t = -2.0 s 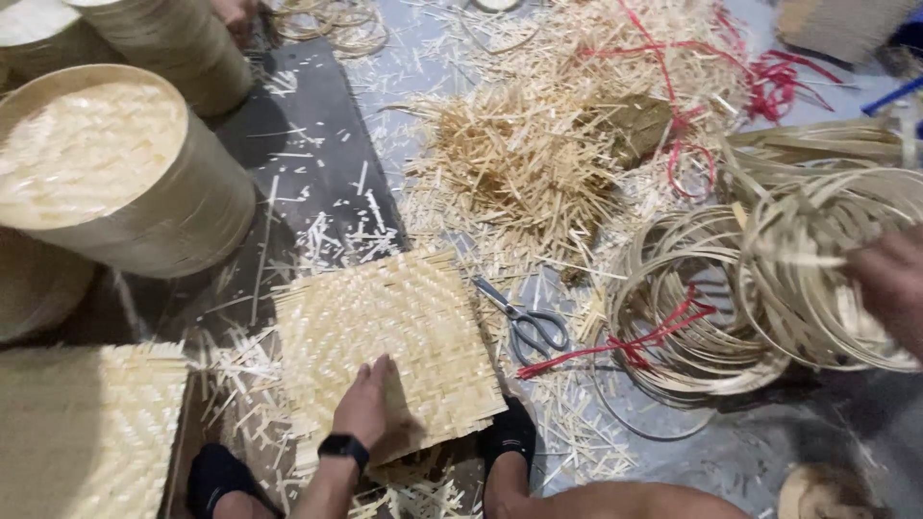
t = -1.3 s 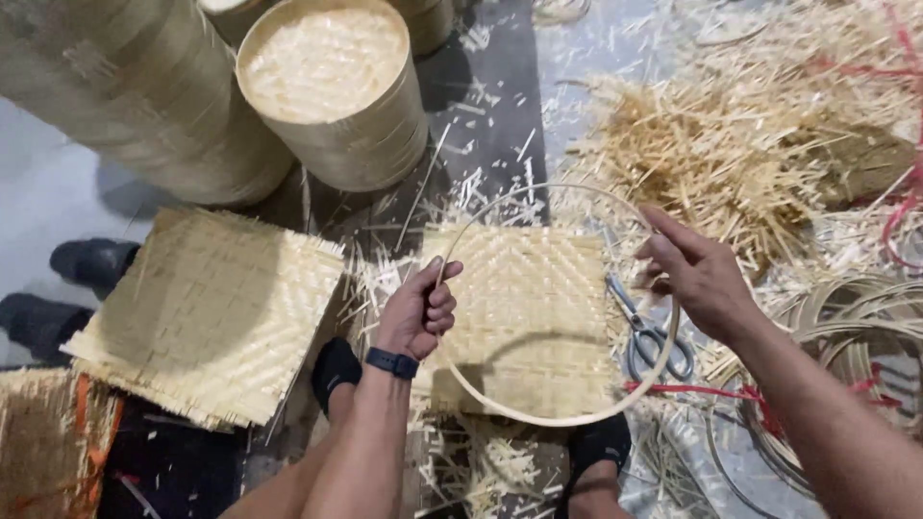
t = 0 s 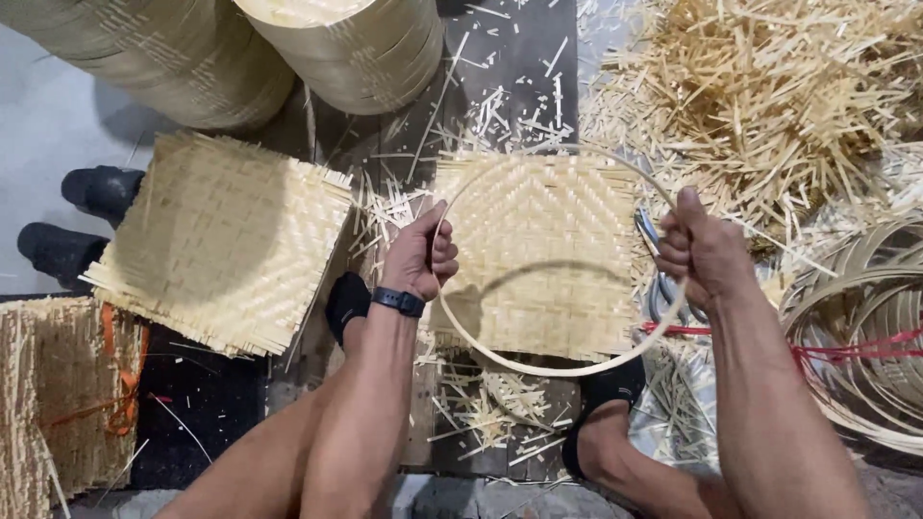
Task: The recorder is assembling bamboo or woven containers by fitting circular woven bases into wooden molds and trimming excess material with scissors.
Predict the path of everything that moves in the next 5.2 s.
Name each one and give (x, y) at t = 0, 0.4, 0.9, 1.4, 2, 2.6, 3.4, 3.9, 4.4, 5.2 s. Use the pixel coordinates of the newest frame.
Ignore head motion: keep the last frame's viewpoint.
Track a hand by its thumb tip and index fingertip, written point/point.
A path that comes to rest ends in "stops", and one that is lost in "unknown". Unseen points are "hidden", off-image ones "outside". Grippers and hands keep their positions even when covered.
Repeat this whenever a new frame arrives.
thin bamboo hoop: (560, 259) (559, 248) (530, 259) (527, 251) (529, 265) (533, 253) (532, 255) (524, 274) (521, 276) (521, 244)
woven bamboo mat: (537, 257) (537, 257) (537, 257) (537, 257) (537, 257) (537, 257) (535, 238) (527, 266) (523, 273) (521, 244)
left hand: (436, 203)/(435, 232) (428, 225)/(438, 250) (440, 254)/(427, 243) (440, 260)/(430, 251) (444, 263)/(433, 253) (467, 217)/(453, 192) (534, 164)/(522, 179) (524, 177)/(511, 196) (471, 195)/(464, 209) (412, 210)/(415, 238)
right hand: (687, 193)/(681, 235) (693, 218)/(676, 249) (612, 256)/(621, 240) (609, 252)/(618, 246) (614, 255)/(622, 251) (517, 308)/(535, 258) (547, 172)/(550, 183) (585, 196)/(583, 228) (591, 201)/(586, 235) (702, 245)/(704, 247)

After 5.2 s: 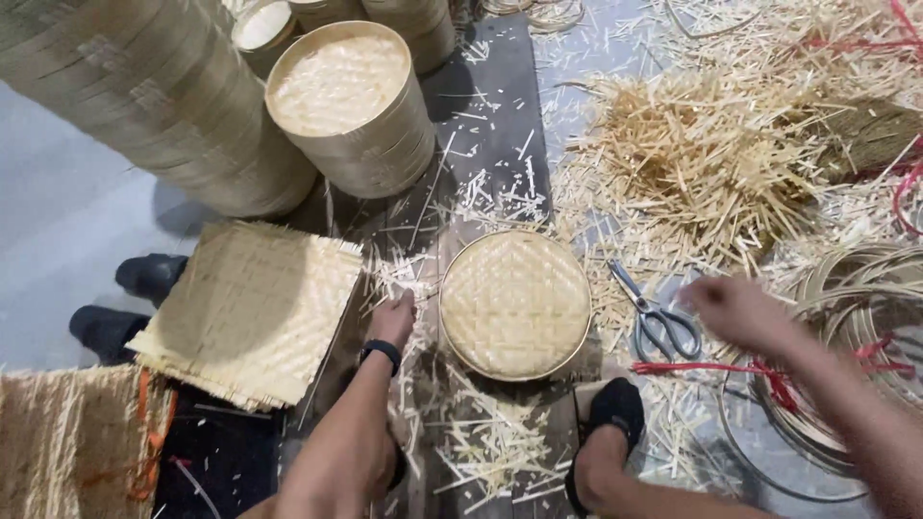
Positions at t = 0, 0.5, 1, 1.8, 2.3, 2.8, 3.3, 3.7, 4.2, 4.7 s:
thin bamboo hoop: (515, 306) (500, 339) (513, 342) (507, 356) (506, 357) (502, 356) (500, 370) stops
woven bamboo mat: (515, 306) (500, 339) (513, 345) (507, 356) (506, 357) (502, 359) stops
round wooden mold: hidden hidden (513, 342) (507, 355) (506, 357) (503, 355) (500, 370) stops
metal scissors: (650, 313) (650, 313) (650, 313) (609, 352) (587, 323) (588, 318) (599, 326) (577, 316) (599, 327) (603, 325)
left hand: (407, 285)/(414, 310) (385, 326)/(409, 322) (440, 312)/(429, 320) (557, 366)/(531, 308) (557, 373)/(532, 308) (537, 395)/(547, 334) (525, 410)/(542, 356) (554, 389)/(517, 341) (537, 423)/(526, 360) (503, 415)/(524, 374)
right hand: (681, 297)/(687, 297) (587, 345)/(595, 345) (622, 367)/(627, 345) (615, 376)/(639, 353) (600, 339)/(624, 326) (602, 335)/(618, 321) (614, 337)/(630, 331) (598, 332)/(617, 324) (612, 339)/(629, 335) (612, 342)/(626, 330)

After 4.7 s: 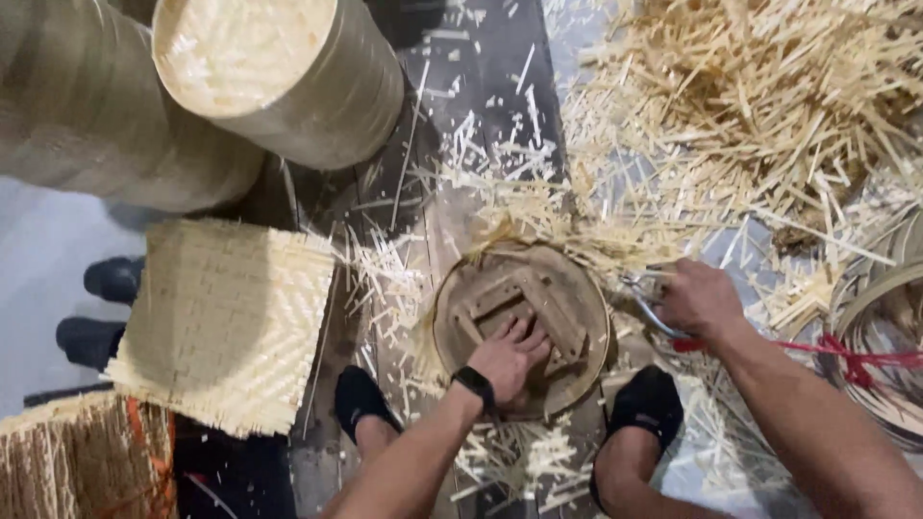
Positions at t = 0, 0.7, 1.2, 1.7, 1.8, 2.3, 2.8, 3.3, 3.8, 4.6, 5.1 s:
thin bamboo hoop: (522, 330) (517, 332) (520, 334) (516, 331) (508, 332) (513, 329) (516, 329) (516, 335) (511, 341) (512, 356) (512, 344)
round wooden mold: (522, 330) (517, 332) (520, 334) (516, 331) (508, 332) (513, 329) (516, 329) (516, 335) (511, 341) (514, 356) (512, 344)
metal scissors: (635, 284) (601, 274) (596, 268) (591, 266) (609, 274) (619, 274) (638, 280) (627, 285) (659, 280) (688, 266) (688, 266)
left hand: (524, 380)/(546, 338) (575, 348)/(524, 289) (556, 376)/(543, 304) (522, 383)/(547, 321) (517, 377)/(533, 314) (563, 357)/(517, 302) (545, 388)/(533, 317) (521, 404)/(538, 333) (501, 387)/(536, 347) (552, 272)/(538, 269) (443, 300)/(437, 300)
right hand: (646, 301)/(663, 286) (611, 294)/(633, 273) (612, 292)/(637, 272) (606, 287)/(637, 275) (621, 295)/(649, 284) (637, 292)/(653, 283) (647, 300)/(666, 287) (630, 299)/(659, 285) (652, 306)/(684, 301) (591, 336)/(595, 339) (591, 360)/(598, 353)

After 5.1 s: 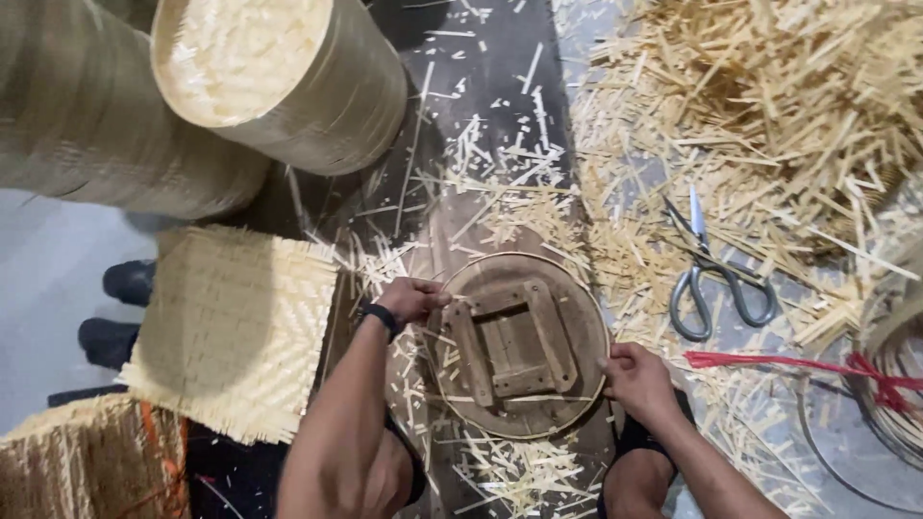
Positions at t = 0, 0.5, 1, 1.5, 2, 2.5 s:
thin bamboo hoop: (518, 345) (525, 330) (527, 295) (511, 304) (497, 257) (490, 295)
woven bamboo mat: hidden hidden hidden hidden (500, 260) (490, 298)
round wooden mold: (518, 345) (525, 330) (527, 295) (511, 304) (626, 357) (549, 338)
left hand: (448, 299)/(443, 298) (438, 341)/(437, 344) (481, 367)/(477, 368) (461, 364)/(458, 364) (416, 296)/(416, 275) (385, 244)/(393, 260)
right hand: (599, 363)/(607, 356) (603, 367)/(609, 364) (603, 339)/(604, 342) (588, 319)/(598, 301) (716, 322)/(662, 299) (624, 358)/(601, 354)

